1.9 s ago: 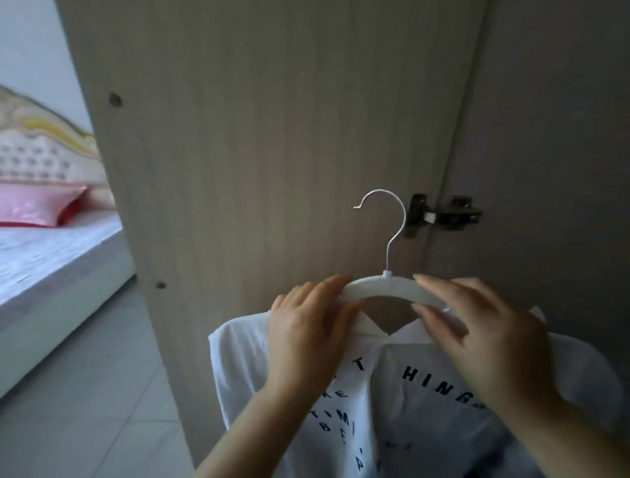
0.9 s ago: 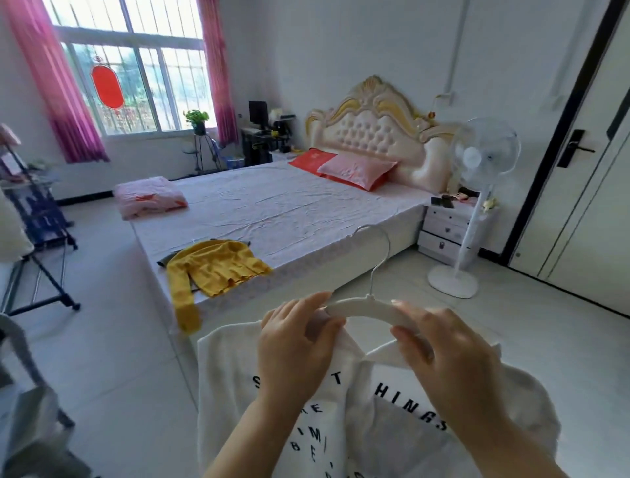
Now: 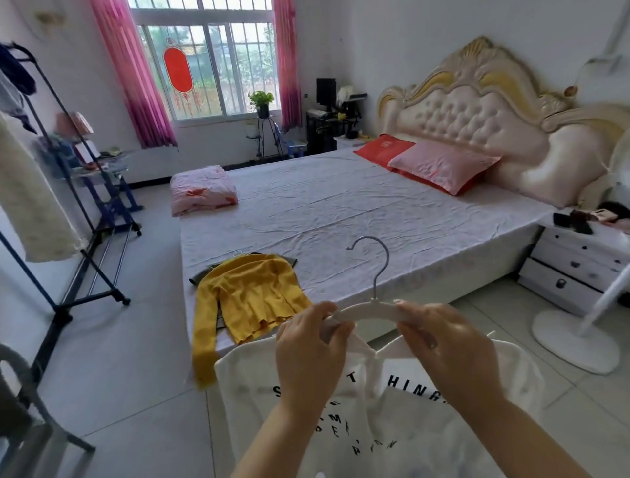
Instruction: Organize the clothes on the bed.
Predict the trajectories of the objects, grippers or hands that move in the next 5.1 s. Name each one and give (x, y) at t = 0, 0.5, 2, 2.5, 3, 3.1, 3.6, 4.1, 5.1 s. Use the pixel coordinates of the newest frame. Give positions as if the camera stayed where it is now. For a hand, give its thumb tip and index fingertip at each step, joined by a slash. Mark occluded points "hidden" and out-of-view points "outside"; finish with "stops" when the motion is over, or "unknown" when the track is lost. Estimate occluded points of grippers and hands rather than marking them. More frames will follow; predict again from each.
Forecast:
white shirt with black lettering on hanger: (374, 424) (353, 289) (341, 229) (334, 242) (334, 250) (334, 250) (334, 250) (334, 250) hidden
left hand: (351, 327)/(337, 310) (334, 229)/(327, 221) (324, 190)/(319, 189) (313, 207)/(305, 205) (314, 211)/(308, 209) (312, 209)/(305, 207) (285, 230)/(271, 232) (305, 340)/(284, 353) unknown
right hand: (402, 324)/(398, 303) (362, 229)/(361, 214) (339, 191)/(336, 184) (325, 205)/(321, 202) (330, 210)/(325, 209) (326, 208)/(321, 206) (298, 221)/(286, 217) (292, 291)/(268, 290) unknown

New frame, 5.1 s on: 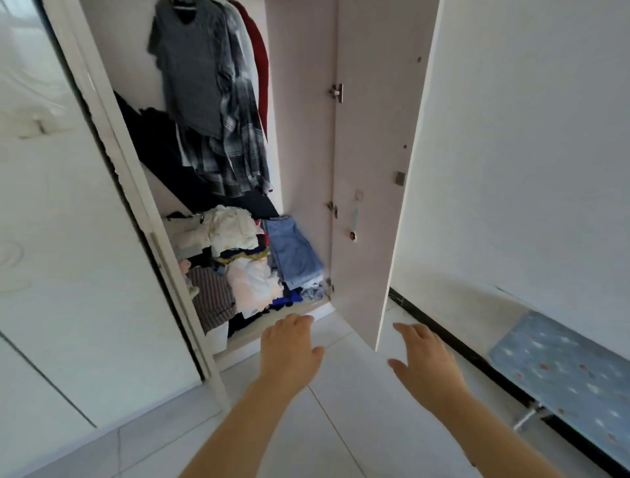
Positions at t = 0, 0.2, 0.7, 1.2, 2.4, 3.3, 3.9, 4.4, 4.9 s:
dark grey knit top on hanger: (192, 69) (192, 69) (192, 69) (192, 69) (206, 72) (184, 98) (201, 201) (235, 253) (316, 360)
left hand: (325, 334)/(313, 306) (304, 282)/(293, 265) (270, 195)/(262, 185) (240, 132)/(227, 120) (183, 47)/(172, 30) (164, 43)/(148, 28) (181, 150)/(169, 150) (222, 199)/(212, 200) (339, 311)/(341, 320)
right hand: (386, 354)/(393, 315) (356, 293)/(361, 265) (303, 195)/(303, 176) (256, 133)/(251, 116) outside (170, 34)/(165, 21) (182, 137)/(172, 135) (211, 183)/(202, 178) (294, 306)/(295, 299)

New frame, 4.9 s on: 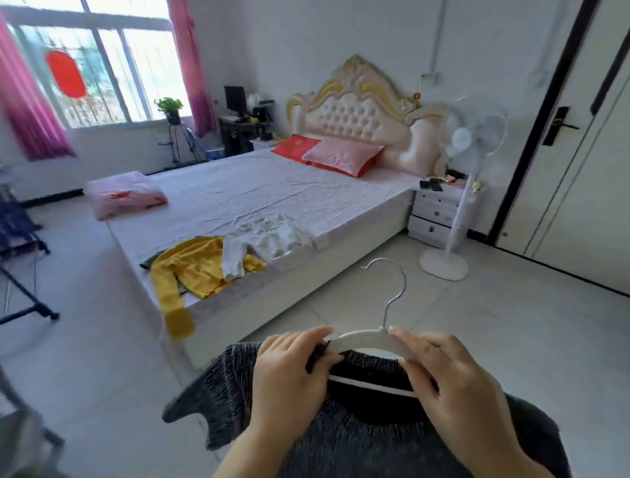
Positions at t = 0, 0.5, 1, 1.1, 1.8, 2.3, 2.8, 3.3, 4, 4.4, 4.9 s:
dark grey knit top on hanger: (364, 443) (305, 296) (280, 236) (273, 229) (271, 195) (237, 194) (206, 200) (203, 201) (206, 234) (202, 240) (202, 240)
left hand: (340, 357)/(335, 334) (280, 260)/(277, 251) (262, 212)/(258, 203) (257, 209)/(252, 198) (253, 179)/(250, 174) (222, 182)/(217, 178) (191, 191)/(184, 183) (184, 188)/(178, 182) (181, 215)/(173, 216) (173, 210)/(162, 210) (155, 226)/(138, 227)
right hand: (401, 374)/(391, 331) (317, 261)/(308, 236) (287, 210)/(278, 193) (281, 205)/(272, 189) (273, 179)/(266, 168) (237, 177)/(231, 171) (205, 178)/(196, 174) (197, 179)/(187, 175) (200, 211)/(194, 211) (189, 208)/(180, 208) (169, 219)/(156, 220)

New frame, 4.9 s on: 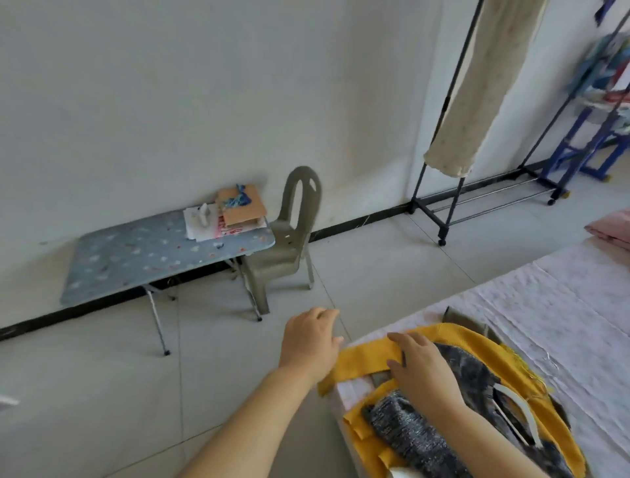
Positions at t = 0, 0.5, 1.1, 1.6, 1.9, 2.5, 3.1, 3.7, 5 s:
left hand: (342, 326)/(337, 298) outside outside outside unknown
right hand: (387, 352)/(386, 324) (45, 386)/(49, 352) outside outside unknown

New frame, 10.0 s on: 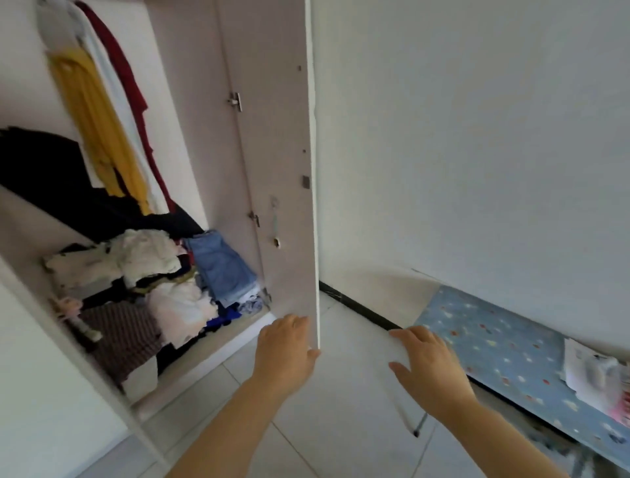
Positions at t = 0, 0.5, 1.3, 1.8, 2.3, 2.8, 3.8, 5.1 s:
yellow and white buttoned top on hanger: (93, 113) (93, 113) (93, 113) (93, 113) (87, 89) (80, 88) (49, 187) (257, 448)
left hand: (323, 339)/(312, 310) (217, 228)/(205, 214) (95, 123)/(80, 109) (52, 71)/(33, 52) (37, 50)/(18, 29) (28, 37)/(9, 16) (14, 112)/outside (271, 415)/(270, 432)
right hand: (386, 353)/(387, 319) (256, 227)/(251, 210) (119, 126)/(110, 114) (60, 54)/(41, 37) (50, 5)/outside outside (15, 99)/outside (202, 474)/(184, 466)

